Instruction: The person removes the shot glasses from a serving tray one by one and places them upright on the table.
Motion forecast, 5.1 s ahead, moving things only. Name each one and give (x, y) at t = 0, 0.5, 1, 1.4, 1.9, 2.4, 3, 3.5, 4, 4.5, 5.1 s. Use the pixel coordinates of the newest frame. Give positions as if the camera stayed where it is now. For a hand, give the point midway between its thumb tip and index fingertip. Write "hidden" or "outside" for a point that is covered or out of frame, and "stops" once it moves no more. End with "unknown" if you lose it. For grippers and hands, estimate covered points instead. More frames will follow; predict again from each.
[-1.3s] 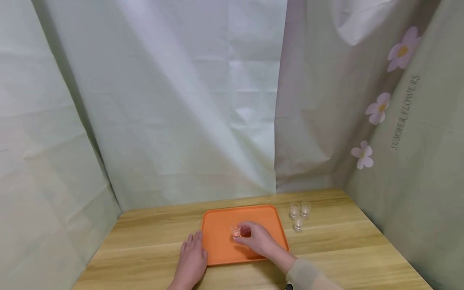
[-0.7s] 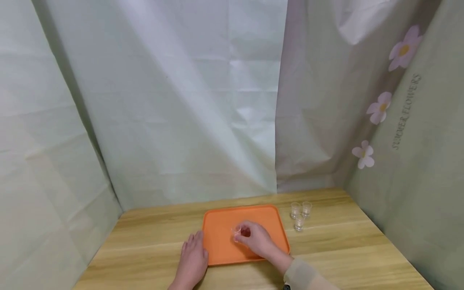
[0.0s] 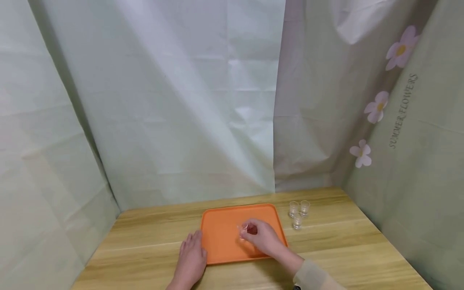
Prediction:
clear shot glass: (243, 231) (258, 230) (273, 229) (287, 228) (303, 227) (314, 224) (316, 222) (312, 222) stops
right hand: (234, 231) (249, 230) (262, 229) (277, 228) (293, 227) (304, 222) (308, 220) (304, 221) stops

